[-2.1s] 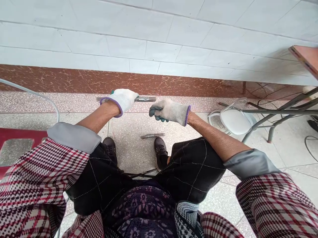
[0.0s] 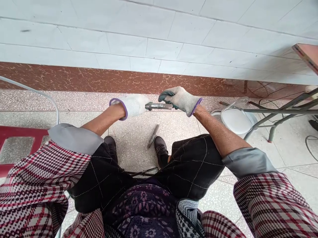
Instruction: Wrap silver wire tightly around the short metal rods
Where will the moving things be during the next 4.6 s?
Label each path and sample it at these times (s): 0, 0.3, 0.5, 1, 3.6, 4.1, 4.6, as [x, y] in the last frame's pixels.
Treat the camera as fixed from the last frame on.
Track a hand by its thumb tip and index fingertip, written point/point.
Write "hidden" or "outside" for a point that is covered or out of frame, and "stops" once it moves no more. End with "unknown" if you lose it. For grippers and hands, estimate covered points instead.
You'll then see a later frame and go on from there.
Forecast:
wire-wrapped metal rod: [147, 106] [141, 94] [139, 100] [143, 91] [146, 110] [136, 94] [148, 96]
left hand: [144, 111]/[145, 110] [143, 100]/[146, 100] [139, 103]/[141, 104] [146, 100]/[151, 98] [145, 116]/[145, 114] [138, 100]/[141, 99] [149, 102]/[153, 99]
right hand: [164, 100]/[159, 102] [156, 111]/[152, 112] [158, 106]/[154, 107] [159, 103]/[155, 105] [163, 99]/[160, 101] [158, 109]/[154, 110] [158, 104]/[159, 106]

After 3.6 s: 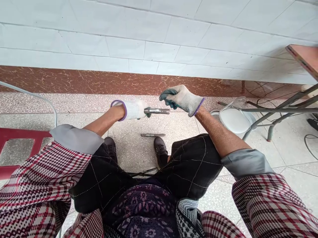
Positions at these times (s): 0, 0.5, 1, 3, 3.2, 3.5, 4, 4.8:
wire-wrapped metal rod: [145, 110] [135, 95] [147, 97] [144, 110] [143, 96] [134, 100] [137, 98] [142, 94]
left hand: [144, 116]/[144, 115] [137, 100]/[140, 100] [148, 103]/[152, 100] [142, 115]/[142, 115] [145, 104]/[149, 102] [134, 103]/[136, 103] unknown
right hand: [161, 100]/[159, 101] [156, 109]/[153, 111] [157, 105]/[157, 107] [163, 102]/[159, 104] [158, 107]/[155, 108] [156, 109]/[153, 110] [156, 109]/[156, 110] [155, 110]/[153, 111]

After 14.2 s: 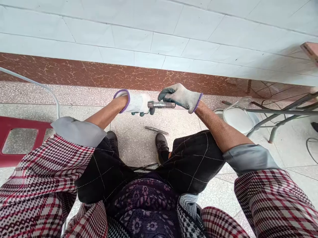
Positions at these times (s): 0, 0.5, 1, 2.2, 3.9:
wire-wrapped metal rod: hidden hidden [148, 95] [144, 104] [145, 92]
right hand: [164, 98]/[160, 100] [157, 107]/[156, 109] [160, 103]/[157, 104] [165, 92]/[162, 93] [159, 101]/[158, 103]

